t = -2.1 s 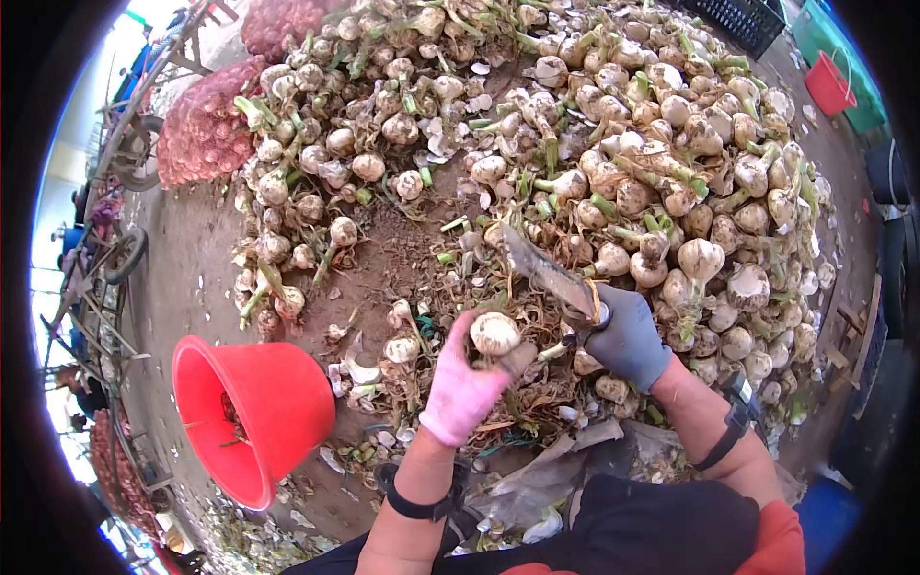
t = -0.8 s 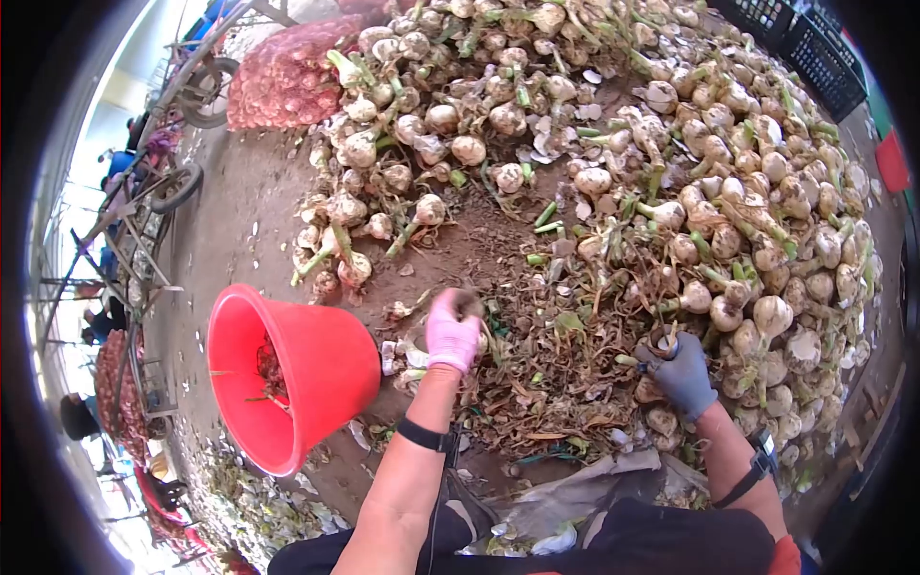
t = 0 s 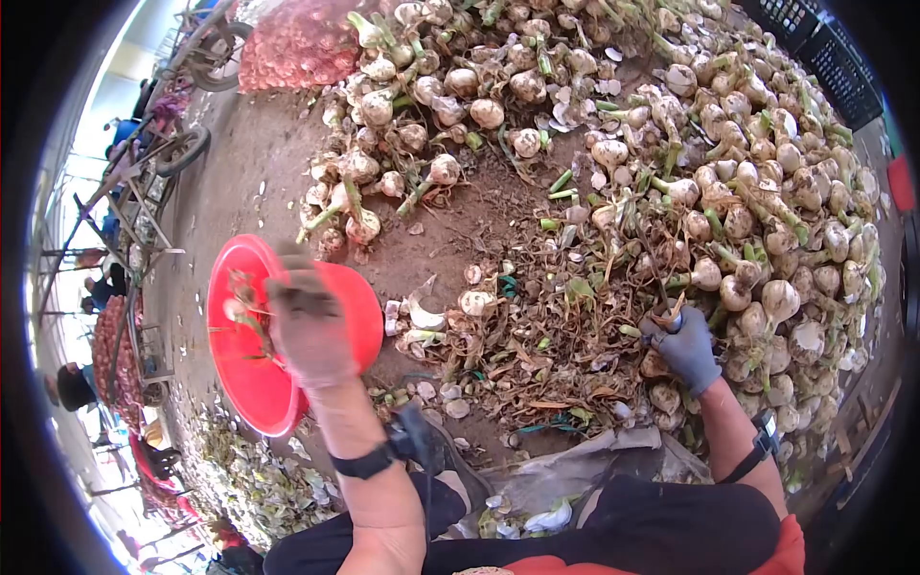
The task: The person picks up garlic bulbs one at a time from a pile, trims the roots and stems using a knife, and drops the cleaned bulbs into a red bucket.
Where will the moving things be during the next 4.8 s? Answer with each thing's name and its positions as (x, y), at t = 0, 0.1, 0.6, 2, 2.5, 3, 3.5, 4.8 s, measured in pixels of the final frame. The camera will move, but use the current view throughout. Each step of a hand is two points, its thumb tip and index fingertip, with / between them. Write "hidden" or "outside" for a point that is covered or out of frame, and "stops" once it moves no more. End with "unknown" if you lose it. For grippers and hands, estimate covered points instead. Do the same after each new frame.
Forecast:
broad-bladed knife: (661, 292) (661, 284) (639, 279) (628, 311) (570, 381) (653, 286) (603, 344) (617, 316)
garlic bulb: (476, 302) (476, 302) (542, 289) (596, 341) (598, 325) (591, 322) (558, 303) hidden
garlic bulb: hidden hidden hidden (522, 304) (522, 304) (522, 304) (522, 304) (555, 294)
left hand: (286, 275)/(304, 241) (418, 281)/(415, 257) (555, 326)/(541, 263) (625, 372)/(609, 308) (579, 300)/(610, 301) (620, 348)/(591, 294) (568, 318)/(586, 305) (572, 315)/(568, 275)
right hand: (643, 323)/(654, 324) (643, 324)/(654, 324) (640, 336)/(647, 324) (656, 343)/(657, 326) (625, 378)/(632, 355) (670, 323)/(671, 311) (637, 363)/(638, 343) (629, 354)/(637, 340)

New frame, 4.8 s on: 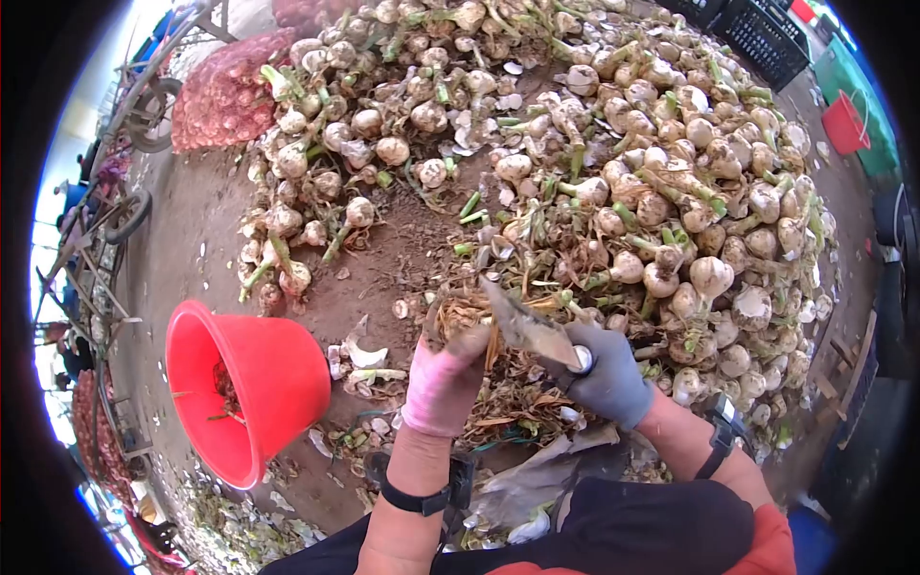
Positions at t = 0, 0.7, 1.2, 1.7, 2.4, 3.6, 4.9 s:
broad-bladed knife: (529, 328) (578, 339) (494, 367) (537, 326) (587, 263) (576, 272) (596, 243)
garlic bulb: (457, 319) (484, 305) (511, 328) (503, 339) hidden hidden hidden
garlic bulb: (359, 213) (359, 213) (359, 213) (359, 213) hidden (568, 375) hidden
left hand: (473, 337)/(467, 298) (510, 326)/(477, 280) (548, 358)/(516, 304) (536, 345)/(496, 309) (395, 223)/(386, 204) (579, 394)/(558, 325) (446, 192)/(440, 154)
right hand: (548, 362)/(554, 347) (562, 374)/(569, 363) (562, 380)/(567, 359) (583, 338)/(588, 330) (573, 315)/(581, 317) (591, 322)/(594, 308) (574, 300)/(583, 303)

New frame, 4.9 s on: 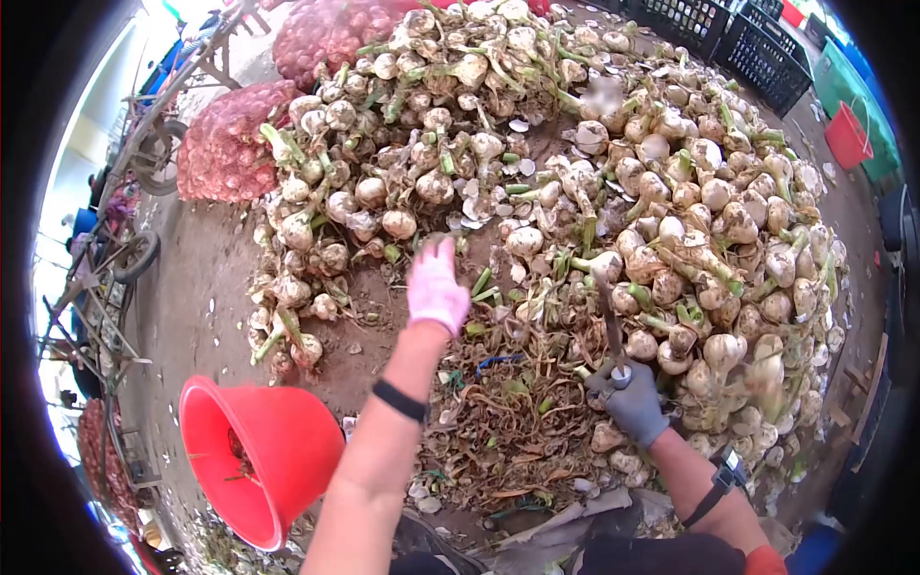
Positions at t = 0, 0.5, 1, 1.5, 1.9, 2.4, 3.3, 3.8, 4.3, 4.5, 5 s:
broad-bladed knife: (609, 323) (561, 374) (546, 435) (564, 402) (582, 357) (599, 301) (581, 295) (491, 400) (541, 347) (558, 359) (516, 426)
garlic bulb: hidden (541, 345) (556, 423) (503, 395) (520, 427) hidden hidden hidden hidden hidden hidden
garlic bulb: hidden hidden hidden hidden hidden hidden (463, 277) (511, 366) (521, 460) (497, 413) (454, 391)
left hand: (456, 274)/(448, 233) (559, 379)/(535, 317) (598, 450)/(560, 407) (511, 404)/(498, 366) (497, 399)/(537, 407) (452, 208)/(410, 176) (469, 298)/(452, 253) (530, 413)/(519, 350) (553, 484)/(537, 425) (530, 436)/(499, 394) (474, 410)/(480, 386)
right hand: (587, 382)/(596, 384) (592, 409)/(594, 391) (594, 428)/(596, 417) (586, 434)/(594, 418) (592, 403)/(601, 398) (574, 366)/(581, 368) (565, 354)/(572, 359) (552, 431)/(552, 409) (579, 405)/(587, 394) (565, 410)/(576, 401) (546, 444)/(557, 426)

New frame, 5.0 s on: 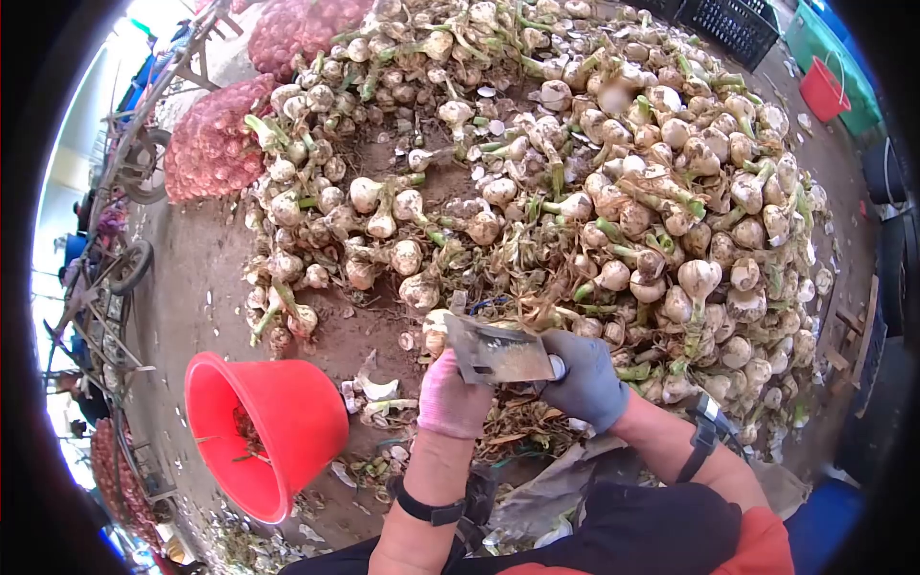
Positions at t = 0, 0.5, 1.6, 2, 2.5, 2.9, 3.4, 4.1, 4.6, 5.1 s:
broad-bladed knife: (499, 354) (564, 271) (549, 276) (507, 307) (534, 353) (473, 371) (499, 366) (551, 274) (477, 354) (502, 359)
garlic bulb: (418, 292) (418, 292) (426, 291) (453, 338) (449, 313) (488, 323) (484, 357) hidden hidden hidden
garlic bulb: (407, 256) (407, 256) (407, 256) (407, 256) (407, 256) (407, 256) (407, 256) (447, 283) (495, 315) (489, 357)
left hand: (460, 347)/(465, 325) (476, 335)/(449, 309) (450, 301)/(410, 275) (481, 359)/(440, 313) (485, 345)/(431, 288) (494, 354)/(469, 306) (476, 353)/(503, 343) (419, 278)/(408, 243) (523, 352)/(490, 297) (522, 387)/(499, 331)
right hand: (530, 370)/(539, 350) (549, 335)/(559, 336) (544, 343)/(553, 343) (525, 350)/(538, 338) (538, 385)/(546, 377) (544, 381)/(540, 362) (538, 362)/(541, 346) (549, 337)/(556, 338) (543, 377)/(537, 349) (559, 344)/(560, 332)

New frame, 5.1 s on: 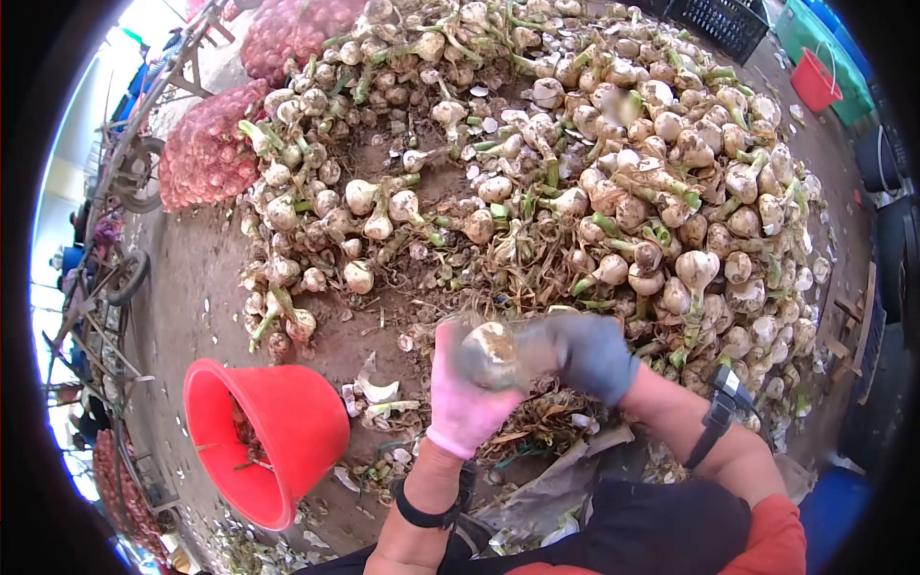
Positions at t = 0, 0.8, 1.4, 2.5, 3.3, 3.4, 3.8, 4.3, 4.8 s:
broad-bladed knife: (503, 356) (504, 359) (588, 266) (546, 277) (535, 330) (592, 300) (596, 253) (600, 259) (593, 272)
garlic bulb: (490, 352) (458, 328) hidden hidden hidden hidden hidden hidden hidden
garlic bulb: (479, 226) (479, 226) hidden (530, 351) (482, 306) (477, 292) hidden hidden hidden
garlic bulb: (494, 188) (494, 188) (494, 188) (494, 188) (494, 188) (494, 188) (498, 187) (618, 154) hidden
garlic bulb: (402, 206) (402, 206) (402, 206) (402, 206) (402, 206) (402, 206) (402, 206) (402, 206) (455, 243)
left hand: (525, 382)/(499, 327) (452, 333)/(470, 319) (479, 244)/(474, 202) (561, 383)/(534, 328) (472, 313)/(487, 295) (475, 299)/(485, 287) (521, 193)/(490, 179) (569, 148)/(544, 107) (451, 260)/(442, 221)
right hand: (560, 339)/(560, 327) (543, 353)/(551, 339) (571, 327)/(581, 326) (581, 313)/(583, 303) (564, 344)/(566, 326) (584, 325)/(590, 320) (576, 312)/(584, 319) stops

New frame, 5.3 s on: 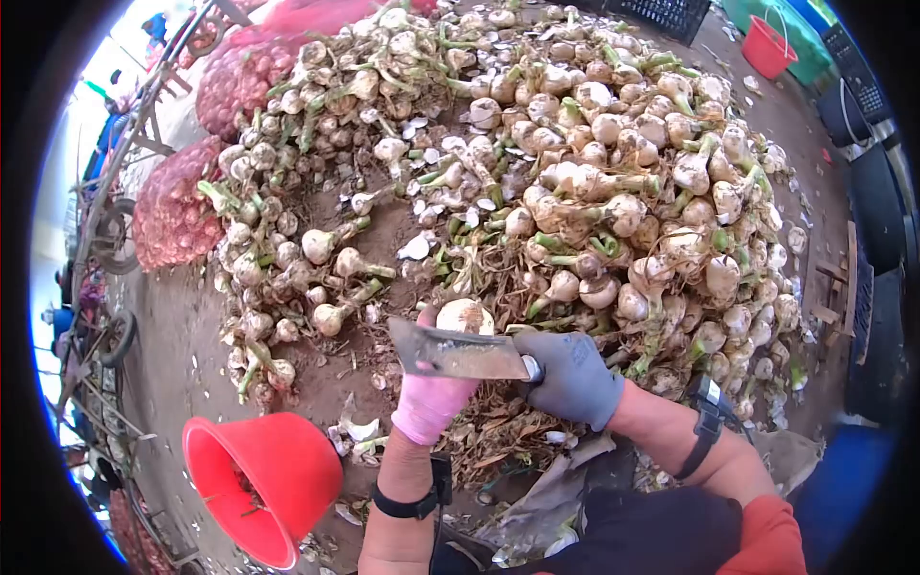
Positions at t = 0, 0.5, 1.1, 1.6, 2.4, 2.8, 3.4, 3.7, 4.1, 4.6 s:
broad-bladed knife: (460, 354) (449, 414) (458, 382) (517, 286) (478, 332) (527, 344) (497, 344) (430, 411) (449, 425) (518, 280)
garlic bulb: (464, 321) (436, 374) (384, 350) (389, 360) hidden hidden hidden hidden hidden hidden
garlic bulb: (329, 319) (329, 319) (329, 319) (329, 319) (404, 348) (395, 381) (421, 358) (439, 365) (437, 384) (605, 281)
left hand: (489, 361)/(450, 304) (415, 360)/(452, 354) (410, 362)/(412, 338) (411, 360)/(420, 343) (420, 356)/(389, 330) (440, 387)/(391, 347) (457, 387)/(408, 328) (461, 388)/(429, 340) (443, 400)/(447, 362) (470, 284)/(444, 239)
right hand: (519, 373)/(520, 356) (493, 391)/(503, 374) (505, 397)/(503, 380) (527, 338)/(537, 338) (495, 375)/(500, 357) (522, 377)/(531, 369) (518, 398)/(515, 383) (504, 414)/(492, 392) (500, 397)/(498, 381) (516, 344)/(510, 338)

